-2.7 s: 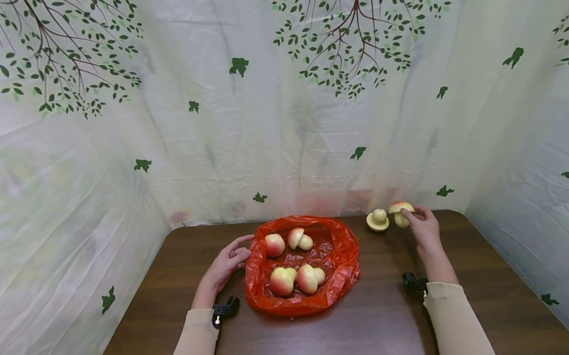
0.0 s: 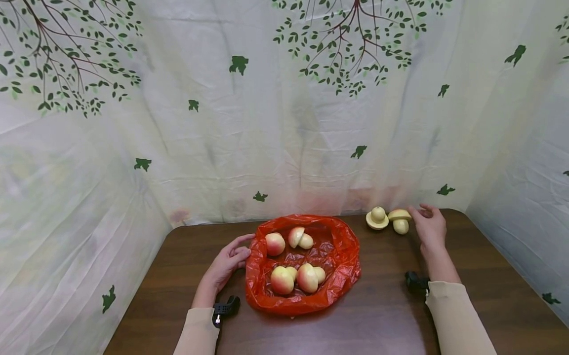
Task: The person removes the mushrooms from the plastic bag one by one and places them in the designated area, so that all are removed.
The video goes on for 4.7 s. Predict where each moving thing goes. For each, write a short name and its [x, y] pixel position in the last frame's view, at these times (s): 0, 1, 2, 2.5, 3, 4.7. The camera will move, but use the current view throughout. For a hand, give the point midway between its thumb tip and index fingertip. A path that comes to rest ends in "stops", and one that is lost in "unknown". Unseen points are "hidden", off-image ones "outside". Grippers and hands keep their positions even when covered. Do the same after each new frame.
right hand: [406, 204] [373, 195] [340, 215] [327, 226] [316, 241] [300, 267]

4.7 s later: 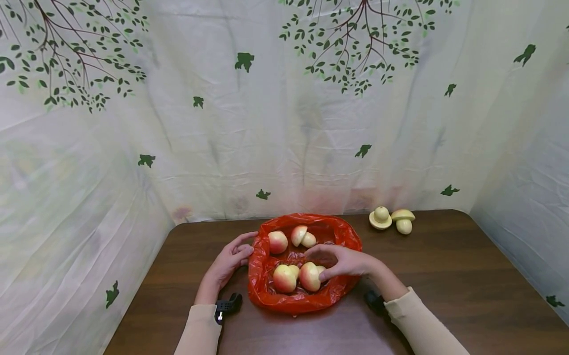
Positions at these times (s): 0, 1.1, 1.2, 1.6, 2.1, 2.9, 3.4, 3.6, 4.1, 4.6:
toy mushroom with red-yellow cap: [312, 276] [313, 276] [313, 277] [313, 276] [312, 276] [313, 274] [313, 272] [314, 271] [315, 267] [316, 265]

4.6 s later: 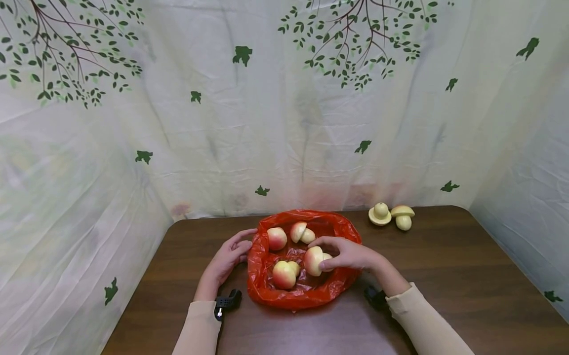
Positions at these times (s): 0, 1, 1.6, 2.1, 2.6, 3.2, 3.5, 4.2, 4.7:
toy mushroom with red-yellow cap: [316, 261] [321, 253] [332, 243] [339, 238] [345, 232] [350, 229] [354, 226] [359, 223] [375, 215]
right hand: [305, 256] [311, 250] [321, 239] [328, 233] [335, 228] [341, 223] [343, 221] [350, 218] [367, 210]

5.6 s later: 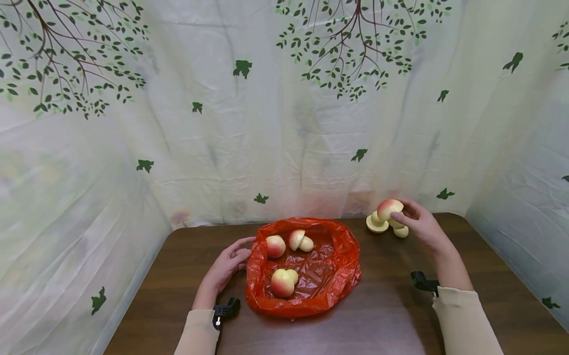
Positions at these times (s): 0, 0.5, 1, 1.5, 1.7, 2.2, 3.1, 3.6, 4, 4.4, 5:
toy mushroom with red-yellow cap: [391, 212] [402, 208] [414, 207] [421, 207] [422, 207] [427, 209] [430, 212] [430, 217] [428, 220] [426, 222] [425, 226]
right hand: [383, 207] [394, 204] [408, 200] [414, 201] [416, 201] [420, 202] [426, 206] [425, 210] [425, 212] [423, 214] [420, 218]

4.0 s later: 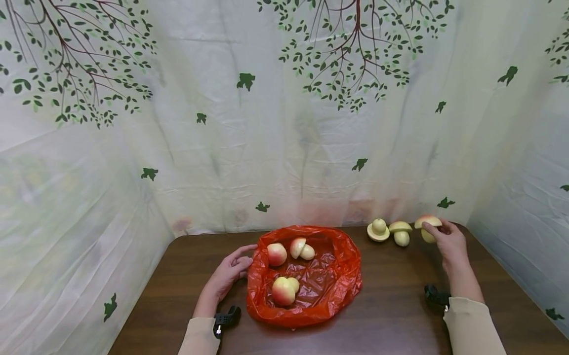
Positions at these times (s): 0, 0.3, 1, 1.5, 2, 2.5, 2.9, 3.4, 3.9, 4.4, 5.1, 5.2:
toy mushroom with red-yellow cap: [429, 228] [426, 230] [425, 234] [425, 237] stops
right hand: [426, 220] [424, 222] [420, 226] [421, 230] [419, 231] [420, 231] [419, 230] [425, 223] [423, 210] [411, 204] [388, 205] [384, 205]

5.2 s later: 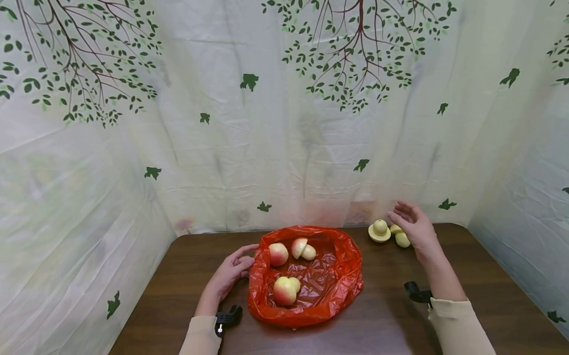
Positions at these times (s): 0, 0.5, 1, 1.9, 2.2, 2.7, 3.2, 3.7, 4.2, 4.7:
right hand: [386, 206] [367, 211] [353, 217] [334, 227] [326, 232] [316, 237] [311, 239] [307, 241] [304, 245] [302, 247]

